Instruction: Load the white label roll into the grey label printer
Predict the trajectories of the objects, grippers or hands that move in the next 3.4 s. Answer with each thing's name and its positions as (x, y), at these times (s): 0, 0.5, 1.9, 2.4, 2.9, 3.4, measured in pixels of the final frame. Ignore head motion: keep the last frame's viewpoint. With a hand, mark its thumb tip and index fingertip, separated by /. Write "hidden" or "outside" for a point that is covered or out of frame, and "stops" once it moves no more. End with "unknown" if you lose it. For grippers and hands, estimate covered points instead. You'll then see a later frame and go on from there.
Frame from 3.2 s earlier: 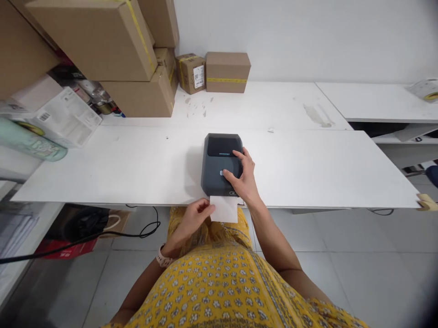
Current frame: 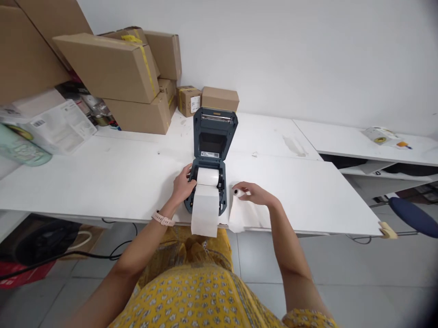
large white label roll: (208, 177) (208, 177) (251, 190) stops
small white label roll: (238, 193) (243, 177) (240, 178) (239, 175) (213, 186) (206, 187)
right hand: (239, 196)/(233, 189) (242, 176)/(244, 167) (249, 200)/(252, 181) (241, 177)/(238, 171) (219, 189)/(205, 185) (205, 185)/(201, 181)

